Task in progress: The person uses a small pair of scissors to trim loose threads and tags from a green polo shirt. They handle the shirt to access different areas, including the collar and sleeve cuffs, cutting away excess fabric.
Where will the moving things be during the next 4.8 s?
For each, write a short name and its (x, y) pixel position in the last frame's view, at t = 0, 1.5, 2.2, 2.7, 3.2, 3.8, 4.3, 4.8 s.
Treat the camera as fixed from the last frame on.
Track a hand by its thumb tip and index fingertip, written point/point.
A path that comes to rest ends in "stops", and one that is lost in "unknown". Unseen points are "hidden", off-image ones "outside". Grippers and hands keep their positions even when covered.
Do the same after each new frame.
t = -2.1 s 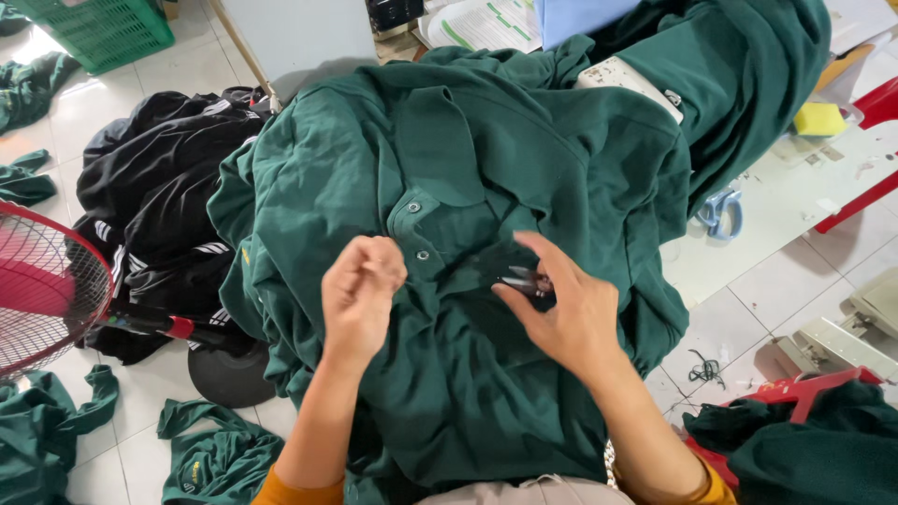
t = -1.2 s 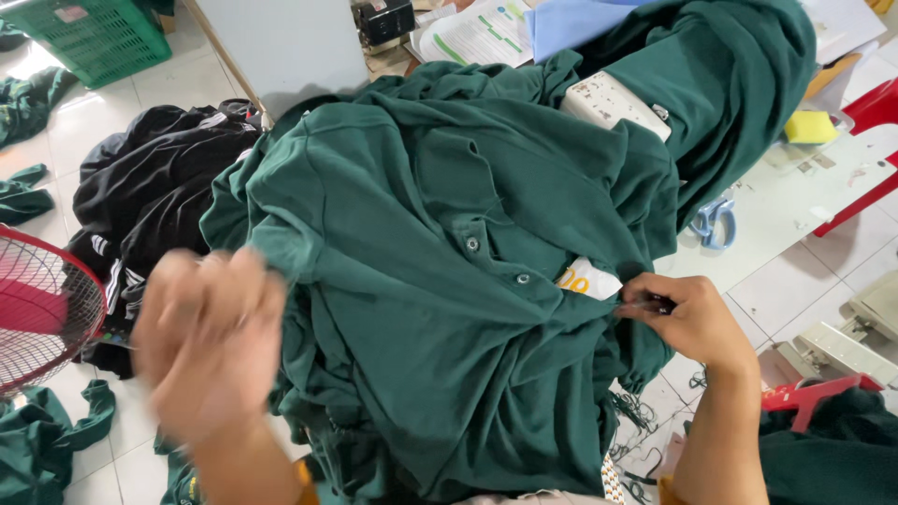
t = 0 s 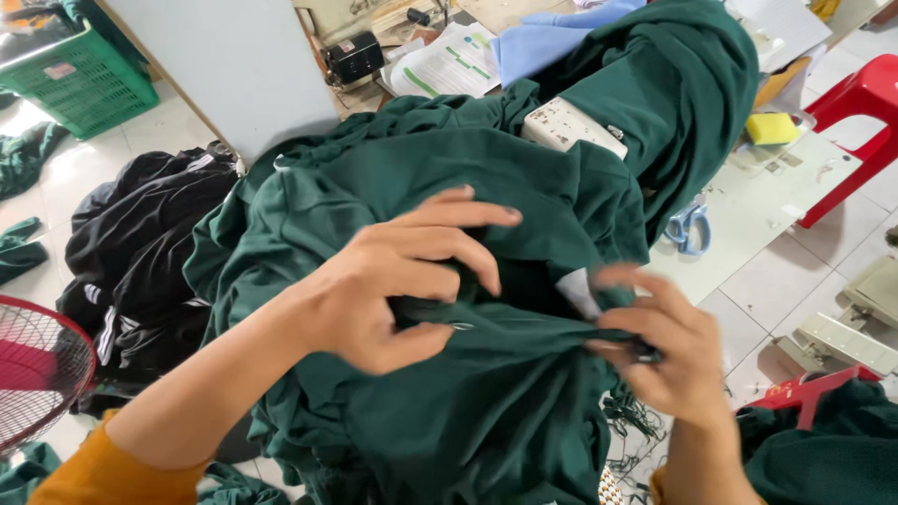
green polo shirt: (456, 330) (459, 350) (458, 347) (452, 349) (445, 349) (449, 351) (443, 351) (431, 350)
small dark thread snips: (634, 348) (567, 292) (568, 294) (555, 278) (484, 280) (526, 266) (531, 265) (484, 280)
left hand: (449, 317)/(416, 321) (476, 245)/(478, 252) (459, 260)/(469, 241) (453, 258)/(450, 268) (458, 270)/(453, 273) (426, 256)/(435, 265) (350, 233)/(367, 226) (383, 256)/(383, 253)
right hand: (596, 335)/(602, 326) (517, 274)/(529, 276) (517, 275)/(531, 278) (519, 281)/(528, 275) (489, 294)/(505, 292) (519, 268)/(515, 285) (522, 268)/(516, 285) (479, 296)/(491, 294)

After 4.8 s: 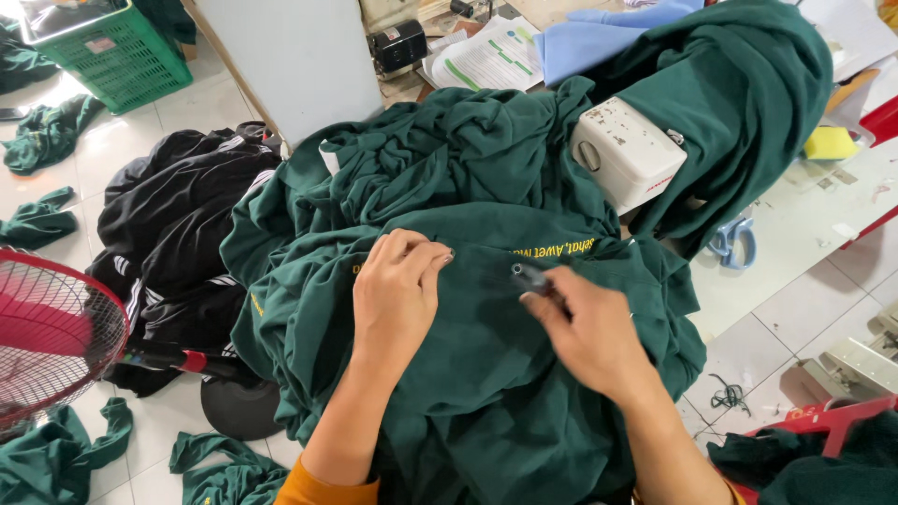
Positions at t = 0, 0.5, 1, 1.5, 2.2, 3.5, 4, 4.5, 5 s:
small dark thread snips: (535, 281) (463, 264) (480, 288) (476, 263) (452, 269) (468, 281) (463, 272) (452, 274) (498, 356)
left hand: (437, 248)/(436, 246) (424, 252)/(430, 264) (405, 244)/(416, 257) (425, 250)/(436, 251) (423, 241)/(430, 255) (386, 234)/(393, 231) (424, 254)/(423, 260) (422, 259)/(425, 271) (389, 251)/(398, 270)
right hand: (530, 297)/(541, 296) (462, 278)/(482, 277) (479, 297)/(489, 308) (472, 274)/(491, 279) (451, 275)/(465, 279) (463, 295)/(481, 297) (462, 285)/(475, 288) (451, 285)/(468, 285) (482, 373)/(499, 369)

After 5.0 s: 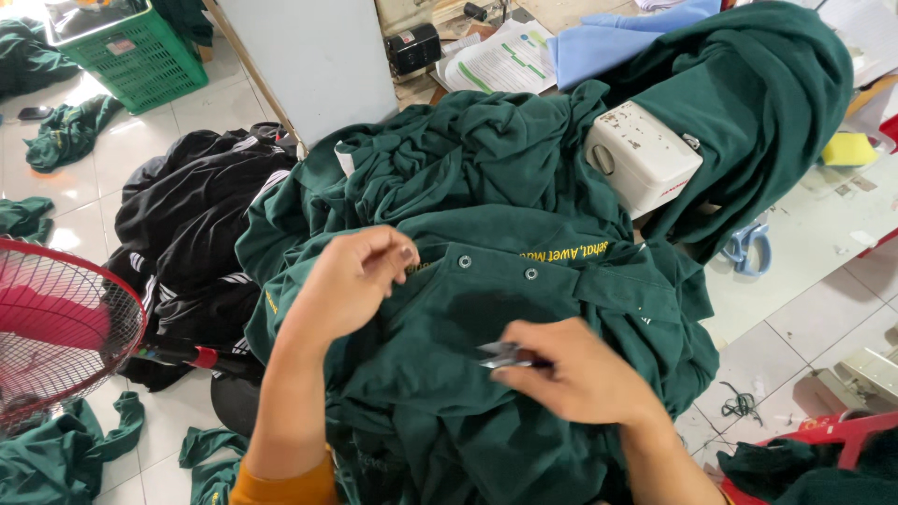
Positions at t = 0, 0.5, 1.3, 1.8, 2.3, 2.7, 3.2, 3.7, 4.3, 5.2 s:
green polo shirt: (477, 351) (483, 349) (490, 345) (497, 344) (504, 355) (513, 353) (506, 358) (504, 354) (518, 352) (517, 350)
small dark thread snips: (511, 356) (576, 270) (613, 243) (624, 252) (621, 328) (622, 337) (543, 398) (649, 312) (633, 302) (615, 286)
left hand: (404, 251)/(412, 270) (426, 205)/(440, 218) (458, 245)/(425, 288) (449, 201)/(451, 211) (452, 299)/(463, 291) (551, 304)/(544, 292) (523, 295)/(523, 300) (544, 298)/(546, 295) (591, 272)/(583, 281) (594, 281)/(587, 300)
right hand: (495, 374)/(512, 370) (533, 289)/(563, 264) (581, 239)/(584, 241) (606, 210)/(604, 228) (593, 308)/(582, 303) (589, 310)/(591, 299) (569, 399)/(540, 379) (609, 299)/(614, 291) (619, 296)/(617, 288) (618, 287)/(628, 284)

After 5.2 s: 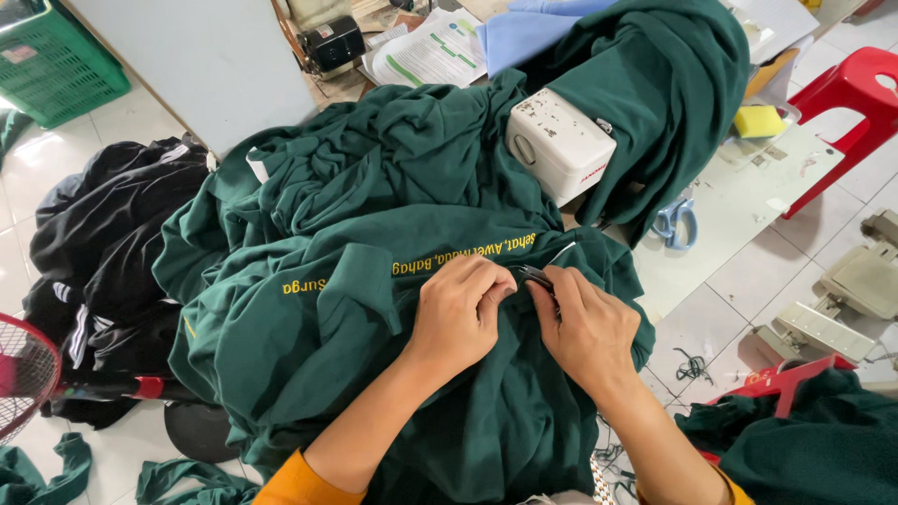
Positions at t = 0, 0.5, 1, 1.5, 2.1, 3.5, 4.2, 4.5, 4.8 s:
green polo shirt: (442, 353) (440, 353) (437, 353) (440, 351) (435, 359) (424, 355) (400, 366) (406, 362) (411, 360)
small dark thread snips: (536, 278) (558, 276) (507, 280) (521, 273) (470, 312) (474, 322) (428, 314) (422, 319) (405, 318)
left hand: (511, 276)/(507, 295) (451, 270)/(459, 293) (452, 304)/(452, 304) (468, 299)/(463, 283) (451, 299)/(443, 317) (337, 308)/(352, 320) (350, 307)/(348, 303) (376, 310)/(369, 315) (372, 309)/(368, 313)
right hand: (539, 278)/(549, 274) (547, 281)/(549, 276) (496, 289)/(505, 276) (518, 276)/(515, 273) (478, 320)/(487, 315) (471, 293)/(461, 296) (412, 326)/(422, 313) (410, 323)/(423, 314) (404, 328)/(418, 311)

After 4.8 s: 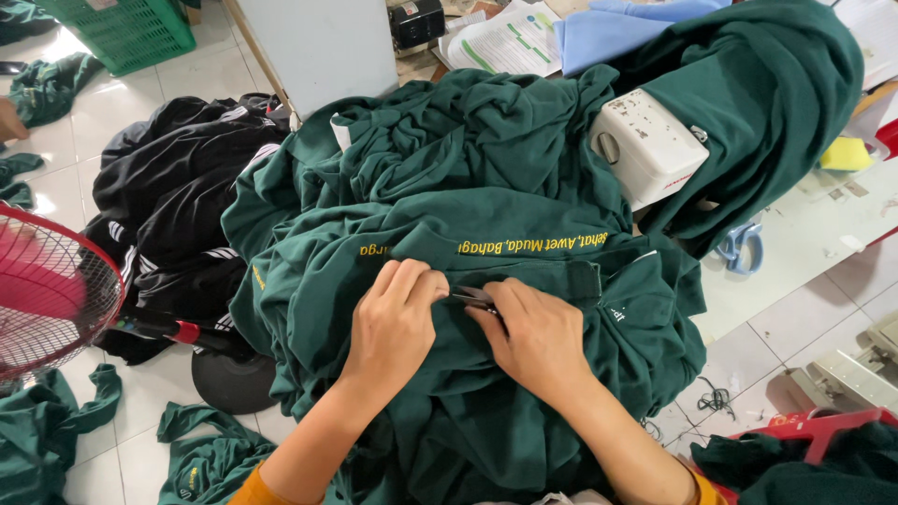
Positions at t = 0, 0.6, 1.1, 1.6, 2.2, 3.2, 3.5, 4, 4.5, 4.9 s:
small dark thread snips: (476, 297) (464, 298) (618, 320) (599, 339) (610, 327) (608, 289) (475, 202) (560, 181) (641, 407) (597, 272)
left hand: (446, 284)/(439, 288) (437, 286)/(440, 309) (312, 458)/(317, 468) (430, 446)/(438, 449) (543, 288)/(536, 296) (417, 308)/(405, 291) (412, 274)/(409, 276) (284, 400)/(298, 413) (386, 484)/(392, 480) (479, 277)/(481, 247)
right hand: (474, 307)/(489, 292) (470, 306)/(478, 303) (604, 288)/(597, 281) (582, 311)/(575, 304) (576, 303)/(584, 297) (566, 255)/(566, 248) (435, 216)/(461, 233) (527, 188)/(526, 192) (600, 399)/(595, 414) (558, 254)/(551, 244)

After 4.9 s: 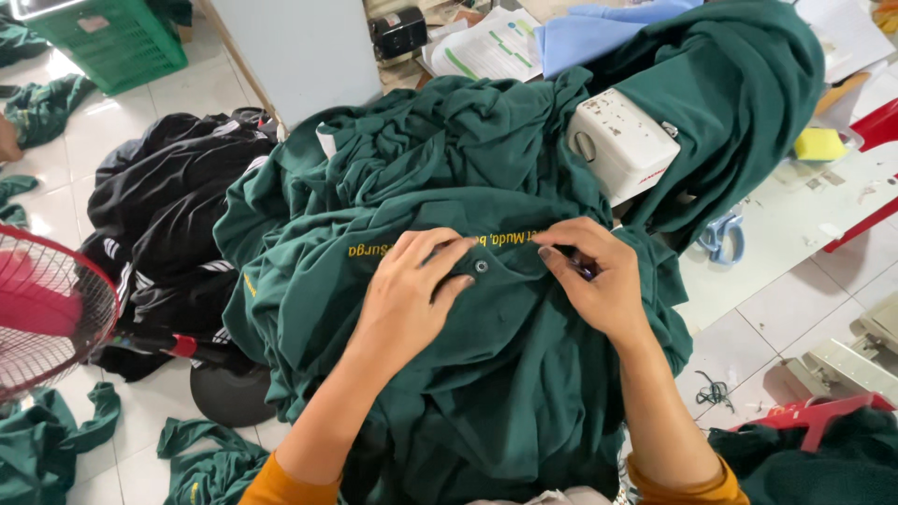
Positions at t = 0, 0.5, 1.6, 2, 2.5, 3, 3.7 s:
small dark thread snips: (579, 264) (531, 287) (553, 296) (546, 342) (582, 389) (689, 346) (673, 306)
left hand: (466, 273)/(467, 244) (472, 267)/(468, 260) (461, 268)/(455, 242) (477, 305)/(462, 288) (468, 297)/(459, 274) (456, 305)/(462, 323) (439, 308)/(453, 336)
right hand: (542, 248)/(534, 239) (501, 292)/(502, 279) (530, 290)/(529, 299) (504, 324)/(512, 304) (546, 391)/(549, 404) (646, 332)/(652, 340) (633, 300)/(655, 265)

